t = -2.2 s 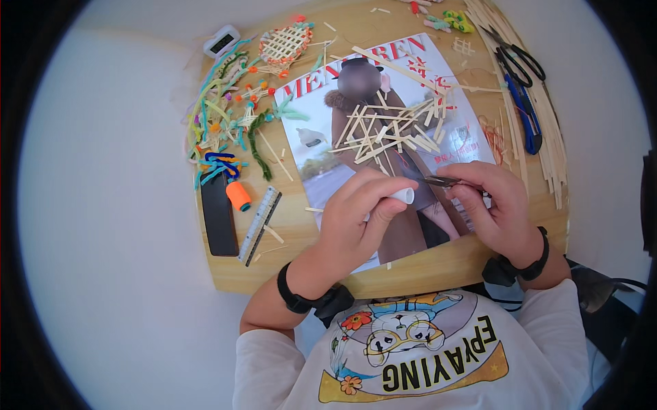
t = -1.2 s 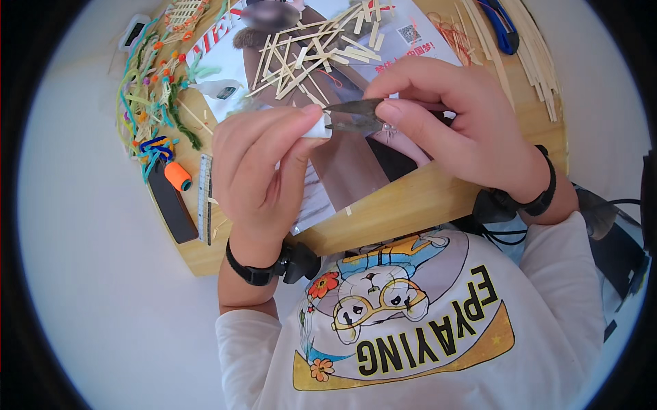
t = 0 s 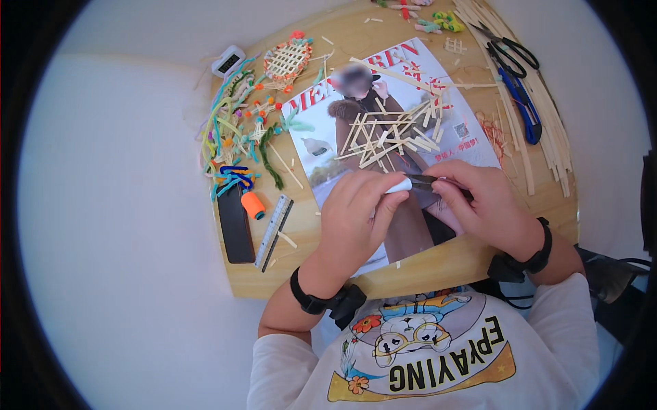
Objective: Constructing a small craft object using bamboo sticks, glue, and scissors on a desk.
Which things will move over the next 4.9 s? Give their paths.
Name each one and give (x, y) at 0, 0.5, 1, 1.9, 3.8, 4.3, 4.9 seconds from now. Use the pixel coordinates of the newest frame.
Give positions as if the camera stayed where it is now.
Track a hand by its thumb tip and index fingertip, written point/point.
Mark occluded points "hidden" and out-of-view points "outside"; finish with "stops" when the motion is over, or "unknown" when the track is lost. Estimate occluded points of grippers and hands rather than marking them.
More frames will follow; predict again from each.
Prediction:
white conical glue cap: (399, 186) (395, 190) (388, 183) (389, 182) (398, 197) (404, 198) (394, 192)
pink thread snips: (430, 183) (429, 189) (426, 183) (438, 184) (435, 196) (438, 197) (445, 194)
left hand: (403, 195)/(397, 177) (401, 200)/(409, 180) (390, 191)/(391, 181) (395, 186)/(400, 176) (401, 204)/(402, 192) (404, 207)/(411, 193) (398, 199)/(402, 183)
right hand: (438, 188)/(431, 176) (437, 192)/(430, 180) (437, 191)/(432, 179) (446, 183)/(437, 174) (443, 198)/(438, 189) (441, 198)/(429, 191) (440, 207)/(432, 184)

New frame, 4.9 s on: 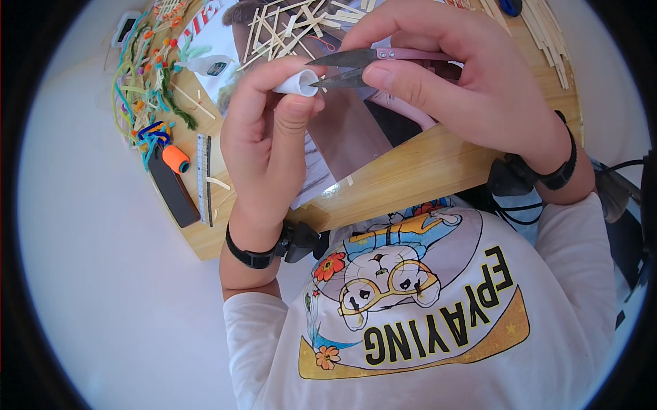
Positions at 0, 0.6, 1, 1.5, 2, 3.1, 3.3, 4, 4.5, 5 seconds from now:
white conical glue cap: (299, 84) (309, 94) (311, 93) (326, 102) (328, 91) (301, 106) (283, 99) (295, 93) (289, 77) (289, 90)
pink thread snips: (378, 64) (374, 66) (374, 69) (374, 78) (376, 70) (386, 68) (386, 74) (381, 73) (385, 60) (370, 89)
left hand: (304, 92)/(311, 69) (312, 100)/(319, 80) (315, 99)/(324, 83) (308, 103)/(342, 105) (315, 96)/(347, 85) (271, 113)/(319, 103) (281, 115)/(302, 77) (304, 98)/(298, 75) (296, 92)/(299, 59) (294, 97)/(294, 70)
right hand: (372, 85)/(352, 54) (379, 84)/(358, 59) (382, 88)/(359, 62) (378, 101)/(358, 73) (370, 79)/(347, 51) (387, 77)/(354, 49) (390, 80)/(355, 52) (380, 84)/(343, 59) (372, 75)/(338, 47) (345, 90)/(311, 63)

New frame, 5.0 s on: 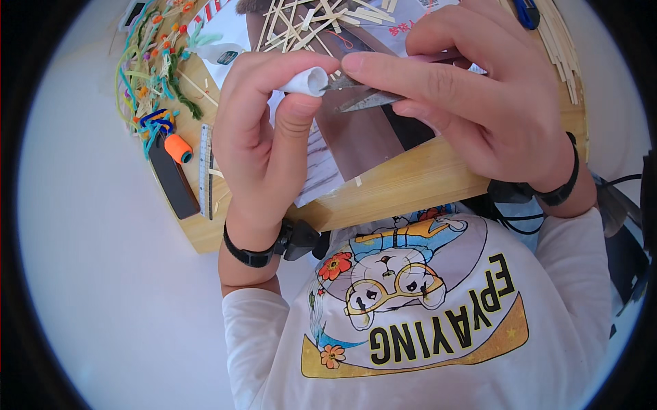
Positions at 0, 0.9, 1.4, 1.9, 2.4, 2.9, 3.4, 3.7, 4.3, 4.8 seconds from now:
white conical glue cap: (308, 83) (314, 70) (316, 77) (336, 95) (345, 98) (345, 103) stops
pink thread snips: (395, 90) (419, 30) (400, 71) hidden hidden hidden hidden hidden hidden hidden
left hand: (314, 92)/(315, 63) (313, 88)/(336, 61) (303, 102)/(329, 57) (345, 111)/(326, 79) (344, 128)/(336, 74) (348, 129)/(336, 83) (350, 133)/(336, 88) (351, 131)/(341, 92) (350, 132)/(337, 96) (361, 128)/(338, 86)
right hand: (369, 89)/(335, 57) (406, 74)/(375, 45) (393, 97)/(354, 60) unknown

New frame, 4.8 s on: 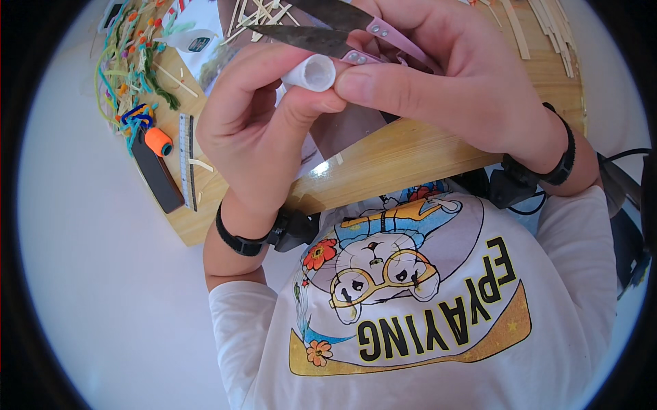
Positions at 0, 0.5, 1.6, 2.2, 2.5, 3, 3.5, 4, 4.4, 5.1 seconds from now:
white conical glue cap: (312, 74) (305, 65) (286, 58) (313, 12) outside outside outside outside outside (250, 23)
small white glue bottle: (193, 41) (193, 41) (193, 41) (193, 41) (193, 41) (194, 43) (216, 34) (222, 47) (211, 58) (236, 60)
left hand: (331, 97)/(300, 53) (314, 88)/(298, 44) (281, 70)/(302, 64) (292, 36)/(324, 37) (278, 32)/(300, 44) (214, 28)/(178, 23) (244, 33)/(243, 11) (252, 45)/(246, 24) (249, 52)/(244, 29) (268, 66)/(261, 31)

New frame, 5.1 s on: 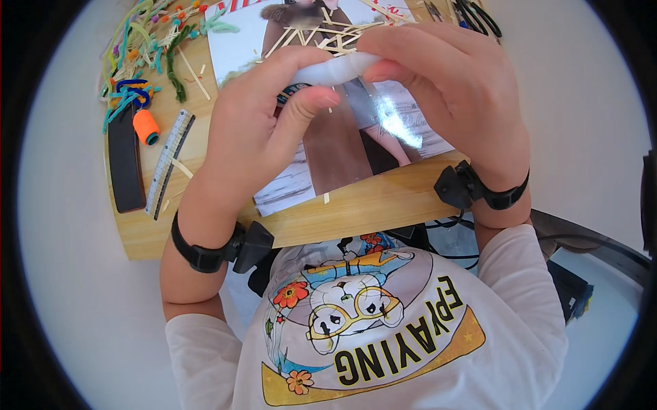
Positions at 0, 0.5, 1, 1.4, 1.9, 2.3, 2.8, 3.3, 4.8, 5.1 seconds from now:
white conical glue cap: (359, 63) (363, 67) (376, 67) (375, 79) (295, 0) (79, 143) hidden hidden (74, 136) (279, 13)
small white glue bottle: (311, 80) (331, 77) (313, 85) (333, 88) (271, 36) (94, 143) (97, 146) (100, 148) (95, 129) (293, 50)
left hand: (338, 98)/(325, 68) (343, 97)/(323, 59) (342, 98)/(328, 79) (353, 116)/(336, 81) (265, 61)/(259, 39) (97, 140)/(87, 140) (110, 135)/(94, 142) (91, 178)/(87, 172) (101, 118)/(92, 136) (302, 54)/(295, 37)
right hand: (375, 60)/(366, 39) (374, 74)/(371, 69) (378, 86)/(374, 38) (376, 91)/(389, 76) (382, 50)/(370, 9) (365, 93)/(358, 78) (371, 120)/(364, 107) (523, 310)/(533, 281) (377, 101)/(363, 84) (373, 63)/(360, 19)

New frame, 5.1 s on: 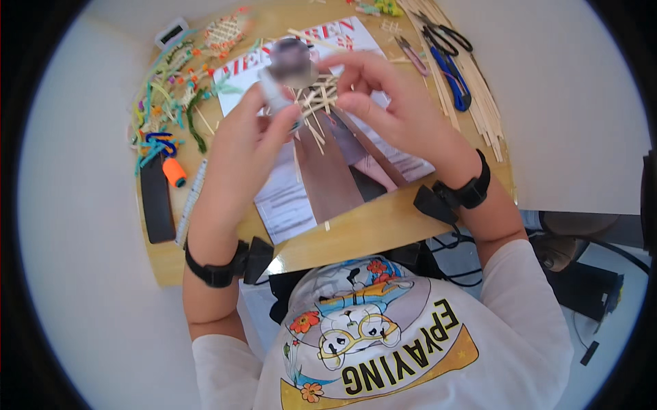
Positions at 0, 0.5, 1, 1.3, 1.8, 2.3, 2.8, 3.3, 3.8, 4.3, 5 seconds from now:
white conical glue cap: (267, 80) (349, 105) (354, 103) (354, 105) (358, 116) (365, 117) (361, 134) (366, 113) (364, 132) (358, 126) (365, 118)
small white glue bottle: (282, 108) (330, 127) (335, 126) (332, 123) (336, 129) (339, 128) (346, 140) (341, 128) (344, 140) (343, 133) (341, 132)
left hand: (288, 111)/(283, 97) (343, 139)/(333, 121) (348, 132)/(344, 128) (345, 134)/(336, 118) (349, 138)/(341, 120) (351, 142)/(344, 125) (355, 153)/(349, 138) (352, 140)/(344, 131) (353, 149)/(348, 149) (357, 150)/(350, 140) (353, 141)/(351, 142)
right hand: (339, 111)/(325, 77) (346, 116)/(337, 106) (354, 110)/(346, 104) (355, 113)/(347, 106) (360, 124)/(354, 109) (365, 128)/(357, 112) (371, 138)/(376, 131) (363, 123)/(352, 94) (366, 138)/(368, 125) (363, 134)/(366, 122) (361, 131)/(355, 115)

